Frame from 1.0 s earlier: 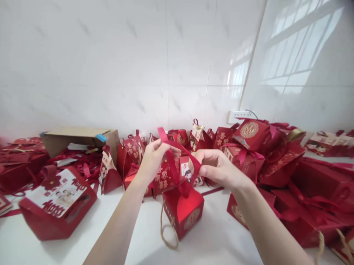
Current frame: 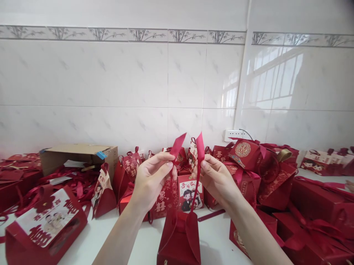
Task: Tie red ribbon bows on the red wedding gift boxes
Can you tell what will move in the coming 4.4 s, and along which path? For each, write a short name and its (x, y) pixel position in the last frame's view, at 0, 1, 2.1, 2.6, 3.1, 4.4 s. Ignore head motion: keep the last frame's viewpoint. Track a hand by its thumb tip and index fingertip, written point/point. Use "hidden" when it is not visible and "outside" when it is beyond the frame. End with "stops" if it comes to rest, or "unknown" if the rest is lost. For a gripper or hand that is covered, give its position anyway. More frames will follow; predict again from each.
red gift box with gold rope handles: (179, 240) (179, 240) (179, 240) (179, 240) (179, 240) (183, 255)
red satin ribbon: (188, 166) (192, 171) (187, 180) (187, 179) (189, 176) (183, 233)
left hand: (174, 163)/(174, 160) (193, 171)/(194, 177) (186, 172)/(191, 177) (186, 172)/(189, 177) (188, 173)/(191, 175) (125, 233)/(118, 241)
right hand: (201, 162)/(200, 162) (197, 165)/(198, 168) (189, 183)/(185, 178) (190, 183)/(182, 177) (193, 170)/(195, 157) (262, 239)/(272, 241)

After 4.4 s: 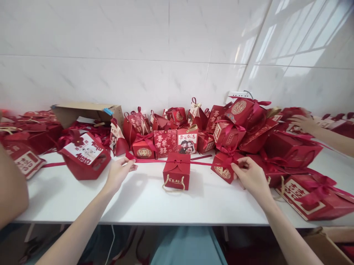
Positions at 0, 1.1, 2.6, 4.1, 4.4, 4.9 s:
red gift box with gold rope handles: (177, 172) (175, 189) (174, 202) stops
red satin ribbon: (178, 161) (174, 181) (174, 187) (173, 183) (173, 183) (172, 189)
left hand: (138, 161)/(134, 165) (163, 189)/(152, 190) (166, 187)/(165, 187) (168, 175)/(167, 184) (170, 178)/(168, 187) (156, 192)/(152, 197)
right hand: (230, 164)/(236, 165) (193, 178)/(200, 189) (178, 180)/(181, 189) (175, 183)/(175, 186) stops

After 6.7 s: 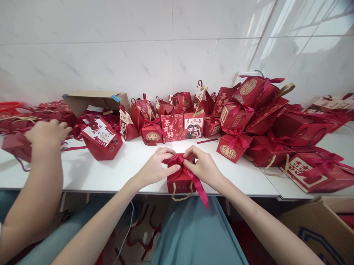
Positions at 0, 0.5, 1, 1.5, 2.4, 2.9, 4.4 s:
red satin ribbon: (180, 160) (180, 160) (181, 160) (181, 161) (183, 162) (184, 163) (183, 166)
left hand: (178, 165)/(177, 165) (179, 164)/(180, 166) (179, 157)/(177, 168) (178, 158)/(180, 166) (170, 158)/(171, 167) (173, 165)/(173, 167) (175, 165)/(167, 174)
right hand: (184, 160)/(185, 159) (185, 159)/(185, 160) (188, 159)/(185, 163) (185, 161)/(184, 164) (199, 158)/(195, 161) (194, 157)/(203, 173) (190, 164)/(200, 173)

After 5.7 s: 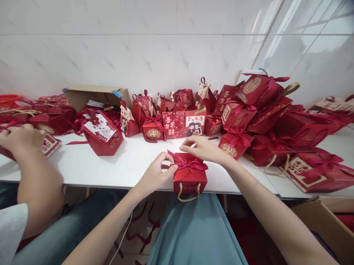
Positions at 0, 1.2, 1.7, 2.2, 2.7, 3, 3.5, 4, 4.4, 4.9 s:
red gift box with gold rope handles: (190, 174) (190, 175) (190, 174) (190, 173) (193, 174) (193, 174) (188, 171) (187, 168) (187, 166) (190, 169)
red satin ribbon: (188, 164) (189, 163) (190, 162) (188, 162) (191, 164) (191, 164) (186, 166) (188, 159) (188, 157) (192, 161)
left hand: (176, 164)/(173, 165) (176, 167)/(190, 165) (177, 167)/(190, 165) (178, 161)/(170, 173) (180, 165)/(172, 173) (180, 165)/(171, 173) (152, 151)/(161, 156) (170, 163)/(167, 165) (175, 163)/(176, 163) (171, 173)/(165, 184)
right hand: (182, 147)/(185, 150) (201, 155)/(206, 165) (192, 145)/(195, 147) (201, 157)/(213, 174) (205, 160)/(213, 170) (207, 162)/(214, 172) (213, 162)/(221, 159) (200, 182)/(206, 151) (191, 181)/(201, 150) (200, 185)/(207, 149)

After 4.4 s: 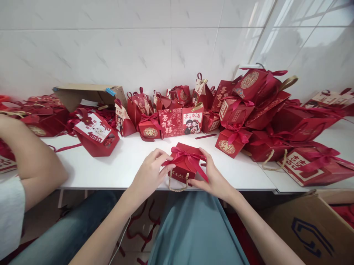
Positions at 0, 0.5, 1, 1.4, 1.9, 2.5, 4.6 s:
red gift box with gold rope handles: (185, 164) (189, 167) (197, 173) (205, 173) (223, 179) (247, 185) outside
red satin ribbon: (185, 155) (190, 159) (198, 172) (209, 178) (228, 186) (244, 190) hidden
left hand: (172, 162)/(173, 162) (169, 173)/(162, 184) (176, 161)/(174, 167) (203, 189)/(204, 190) (238, 218)/(241, 222) (220, 189)/(223, 196) (217, 177)/(232, 164)
right hand: (189, 180)/(199, 148) (198, 184)/(205, 147) (210, 190)/(216, 152) (214, 194)/(229, 155) (227, 204)/(268, 162) (245, 207)/(291, 170) outside

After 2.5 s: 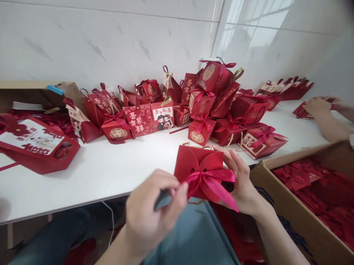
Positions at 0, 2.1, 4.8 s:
red gift box with gold rope handles: (199, 173) (329, 188) (321, 185)
left hand: (180, 182)/(181, 188) (192, 168)/(203, 154) unknown
right hand: (208, 191)/(234, 152) (336, 187)/(340, 182) (322, 193)/(325, 193)

